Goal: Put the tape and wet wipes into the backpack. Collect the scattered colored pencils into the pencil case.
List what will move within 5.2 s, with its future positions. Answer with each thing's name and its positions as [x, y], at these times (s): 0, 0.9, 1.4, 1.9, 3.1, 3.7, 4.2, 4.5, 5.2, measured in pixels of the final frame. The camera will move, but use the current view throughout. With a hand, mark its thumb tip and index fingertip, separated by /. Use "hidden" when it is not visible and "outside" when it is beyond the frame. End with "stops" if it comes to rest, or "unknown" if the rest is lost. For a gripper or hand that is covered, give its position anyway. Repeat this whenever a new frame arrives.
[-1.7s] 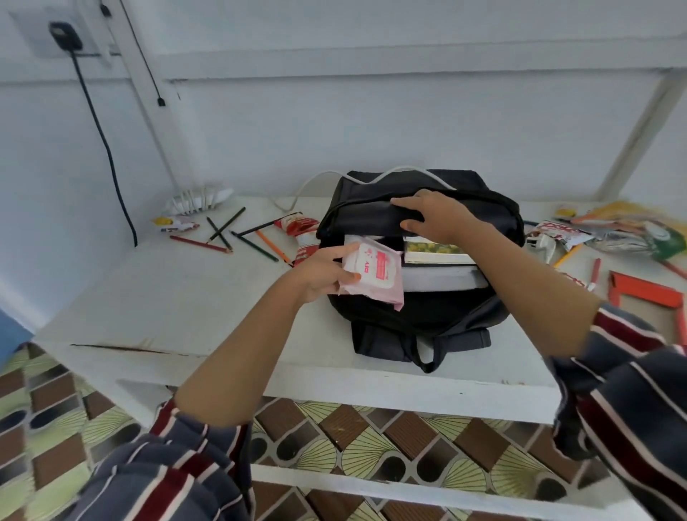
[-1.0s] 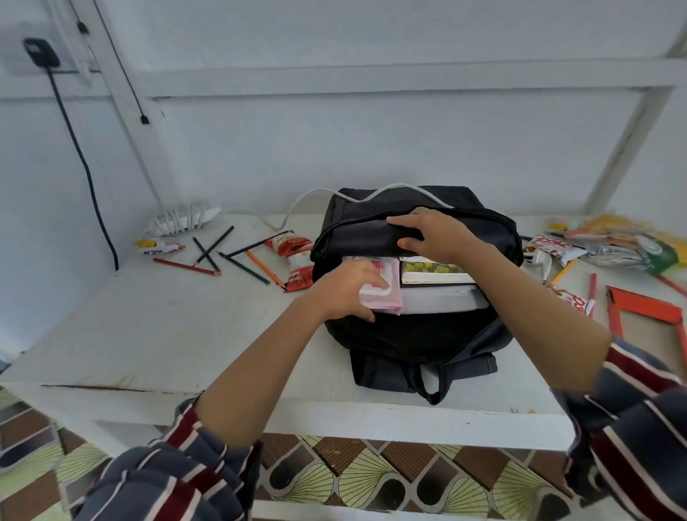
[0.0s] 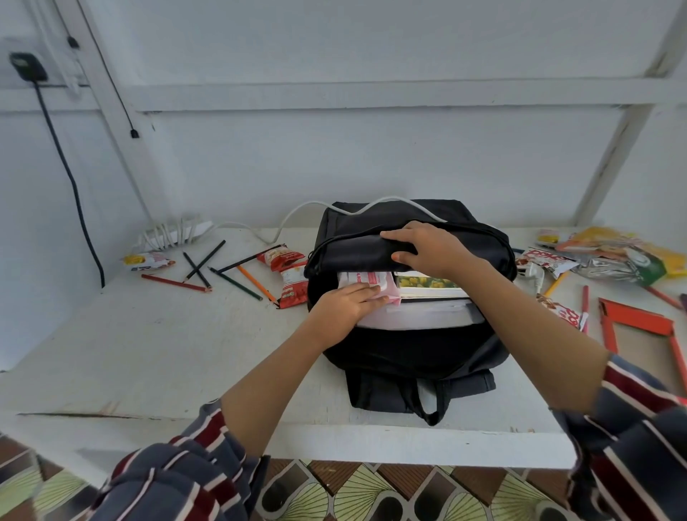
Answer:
pink wet wipes pack: [371, 283] [380, 280] [387, 280] [379, 286] hidden hidden hidden hidden hidden
black backpack: [411, 295] [411, 297] [410, 297] [412, 296] [379, 288] stops
red cardboard inner tray: [642, 343] [642, 343] [642, 343] [642, 343] [642, 343] [642, 358] [670, 326] outside outside
left hand: [361, 308]/[390, 290] [375, 302]/[384, 282] [385, 298]/[388, 289] [342, 239]/[347, 228] [604, 273]/[617, 264] [607, 338]/[621, 323] [638, 305]/[641, 290] outside outside
right hand: [392, 250]/[380, 226] [391, 251]/[378, 228] [392, 256]/[385, 230] [424, 226]/[411, 207] [673, 286]/[654, 264] [679, 356]/[660, 337] outside outside outside

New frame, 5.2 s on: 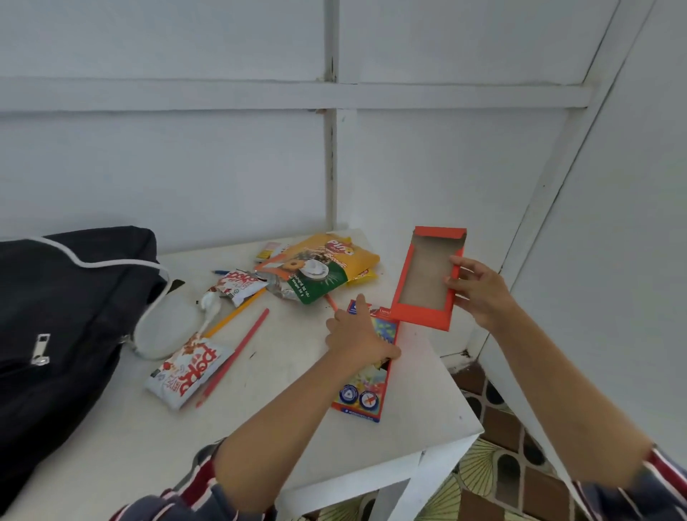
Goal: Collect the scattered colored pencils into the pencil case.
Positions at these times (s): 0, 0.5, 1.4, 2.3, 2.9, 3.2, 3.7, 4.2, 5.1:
red cardboard inner tray: [429, 276] [380, 268] [359, 314] [358, 305] [356, 306] [353, 314] [346, 314] [333, 307] [318, 308]
colored pencil box sleeve: [367, 371] [293, 380] [255, 419] [267, 404] [270, 402] [270, 415] [292, 446] [300, 441] [306, 434]
left hand: [397, 351]/[359, 292] [324, 378]/[296, 297] [282, 429]/[276, 330] [294, 412]/[288, 334] [301, 406]/[299, 325] [299, 390]/[298, 318] [330, 356]/[319, 305] [326, 338]/[304, 292] [323, 330]/[300, 286]
right hand: [443, 283]/[446, 261] [401, 278]/[405, 259] [372, 330]/[382, 314] [371, 327]/[380, 314] [377, 325]/[380, 309] [369, 331]/[383, 299] [363, 323]/[381, 303] [363, 312]/[365, 291] [352, 311]/[349, 296]

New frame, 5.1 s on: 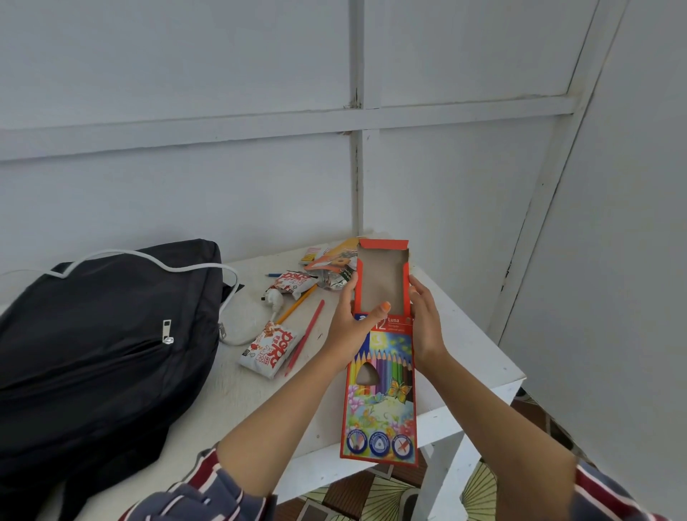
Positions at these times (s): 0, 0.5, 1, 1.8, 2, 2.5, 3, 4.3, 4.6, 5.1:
red cardboard inner tray: [382, 285] [386, 291] [380, 301] [355, 316] [354, 323] [356, 324] [358, 328] [358, 329] [346, 323] [346, 323]
colored pencil box sleeve: [380, 391] [375, 397] [382, 403] [395, 396] [390, 397] [382, 402] [381, 402] [381, 400] [389, 398] [389, 398]
pink-red colored pencil: [305, 336] [305, 336] [305, 336] [305, 336] [305, 336] [305, 336] [305, 336] [305, 336] [305, 336] [279, 318]
left hand: [388, 302]/[361, 272] [386, 306]/[361, 277] [384, 309]/[354, 280] [345, 319]/[331, 317] [337, 327]/[327, 316] [366, 346]/[338, 305] [374, 374]/[338, 303] [363, 362]/[348, 320] [285, 299]/[294, 296] [267, 312]/[285, 304]
right hand: [408, 287]/[402, 277] [407, 296]/[410, 278] [409, 295]/[403, 298] [371, 322]/[376, 310] [370, 328]/[370, 318] [369, 362]/[372, 305] [368, 361]/[367, 305] [366, 354]/[364, 308] [350, 303]/[344, 291] [304, 328]/[291, 325]

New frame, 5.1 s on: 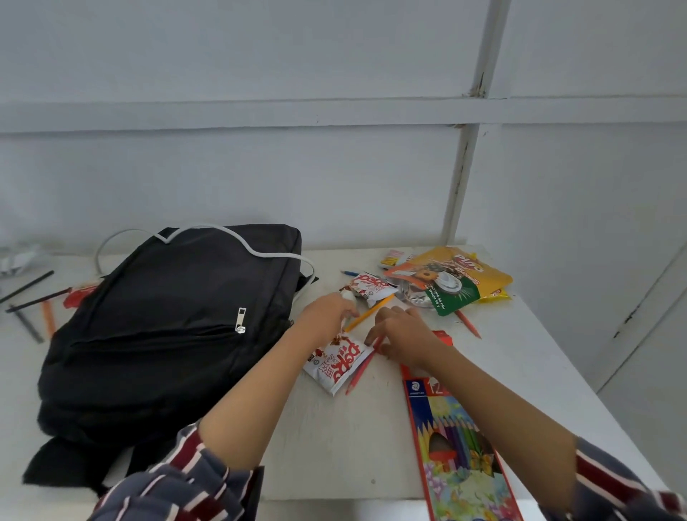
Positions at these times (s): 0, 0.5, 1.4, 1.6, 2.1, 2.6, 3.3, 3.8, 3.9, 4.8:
yellow colored pencil: [368, 313] [372, 309] [377, 314] [370, 325] [379, 322] [390, 326] [384, 278] [378, 299] [378, 305] [416, 307]
pink-red colored pencil: [364, 365] [374, 344] [383, 327] [390, 330] [405, 313] [408, 302] [427, 270] [413, 281] [412, 286] [491, 329]
white and red Popo snack packet: [337, 362] [335, 359] [347, 366] [352, 368] stops
left hand: [338, 315]/[358, 310] [355, 313]/[365, 321] [367, 328]/[378, 324] [369, 327]/[377, 324] [376, 319]/[380, 319] [389, 328]/[395, 325] [385, 263]/[386, 233] [375, 306]/[384, 274] [376, 314]/[384, 279] [419, 303]/[409, 332]
right hand: [374, 342]/[361, 336] [381, 331]/[370, 329] [394, 325]/[384, 320] [400, 327]/[388, 323] [413, 325]/[406, 322] [419, 312]/[411, 304] [428, 279]/[427, 279] [424, 287]/[421, 285] [427, 291]/[424, 289] [446, 323]/[444, 290]

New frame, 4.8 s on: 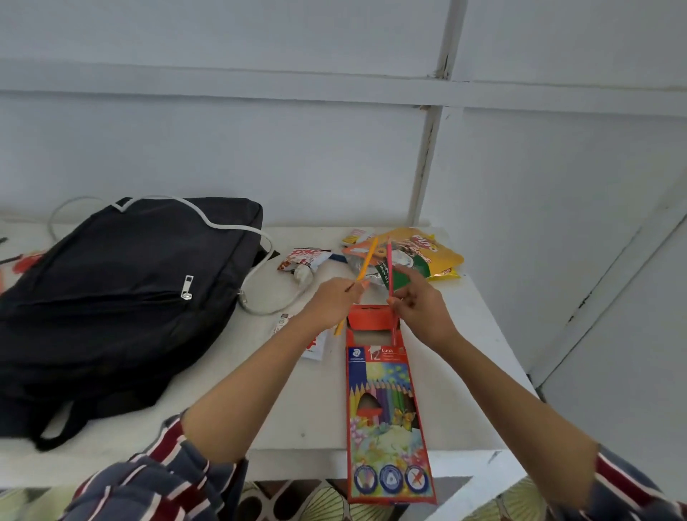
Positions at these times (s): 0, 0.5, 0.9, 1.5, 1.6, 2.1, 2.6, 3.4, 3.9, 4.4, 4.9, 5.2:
red cardboard inner tray: [372, 330] [375, 330] [367, 326] [355, 320] [354, 318] [346, 313] [339, 308] [345, 299] [376, 320] stops
yellow colored pencil: [360, 279] [360, 287] [346, 278] [337, 273] [332, 272] [329, 269] [335, 269] [323, 256] [322, 255] [332, 291] [342, 288] [350, 293]
pink-red colored pencil: [391, 290] [389, 297] [384, 294] [370, 295] [371, 294] [364, 295] [358, 296] [366, 310] [369, 310] [368, 312] [370, 313] [376, 322]
white and red Popo snack packet: [311, 344] [311, 344] [311, 344] [308, 343] [307, 344] [306, 341] [306, 341] [306, 341] [306, 341] [306, 341] [313, 340] [285, 330]
left hand: [365, 276]/[353, 303] [360, 334]/[353, 309] [351, 328]/[342, 298] [337, 308]/[332, 292] [337, 305]/[331, 291] [334, 299]/[332, 286] [338, 303]/[332, 290] [324, 278]/[321, 277] [322, 265]/[326, 269] [330, 296]/[338, 284] [345, 299]/[348, 278] [354, 305]/[353, 282]
right hand: [390, 297]/[391, 266] [389, 296]/[382, 271] [385, 296]/[379, 269] [369, 296]/[364, 270] [371, 296]/[364, 279] [359, 324]/[355, 285] [354, 320]/[352, 283] [358, 336]/[354, 298] [357, 336]/[357, 305] [357, 336]/[359, 306] [357, 335]/[358, 317] [362, 338]/[366, 300]

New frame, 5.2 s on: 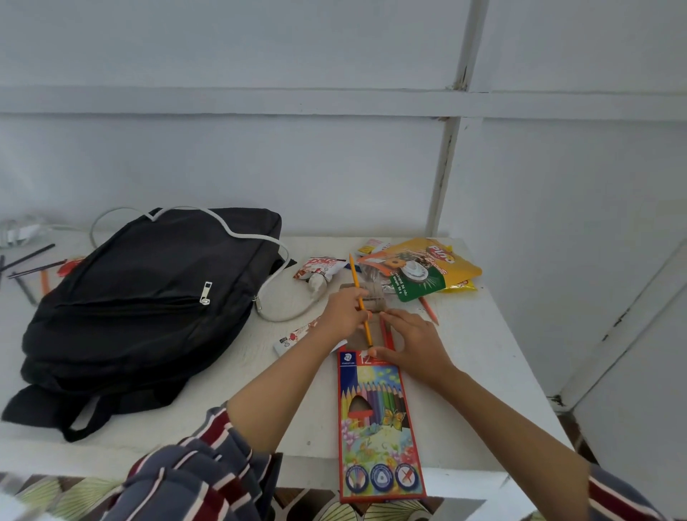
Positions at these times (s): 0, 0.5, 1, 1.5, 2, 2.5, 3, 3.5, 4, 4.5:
yellow colored pencil: [362, 303] [368, 325] [365, 333] [361, 342] [357, 351] [360, 338] stops
white and red Popo snack packet: [297, 337] [299, 336] [299, 336] [299, 336] [299, 336] [326, 346] [311, 348] stops
left hand: [366, 314]/[366, 292] [371, 323]/[372, 327] [373, 337]/[373, 342] [374, 339]/[374, 345] [372, 335]/[377, 318] [363, 292]/[369, 292] [343, 256]/[357, 255] [353, 269]/[355, 264] [351, 265]/[354, 265] [347, 262]/[352, 270]
right hand: [371, 348]/[378, 310] [366, 347]/[379, 307] [368, 346]/[381, 308] [366, 347]/[378, 315] [451, 312]/[421, 302] [453, 325]/[423, 314] [438, 331]/[425, 333] [434, 326]/[418, 324] [432, 324]/[419, 322] [436, 324]/[419, 315]

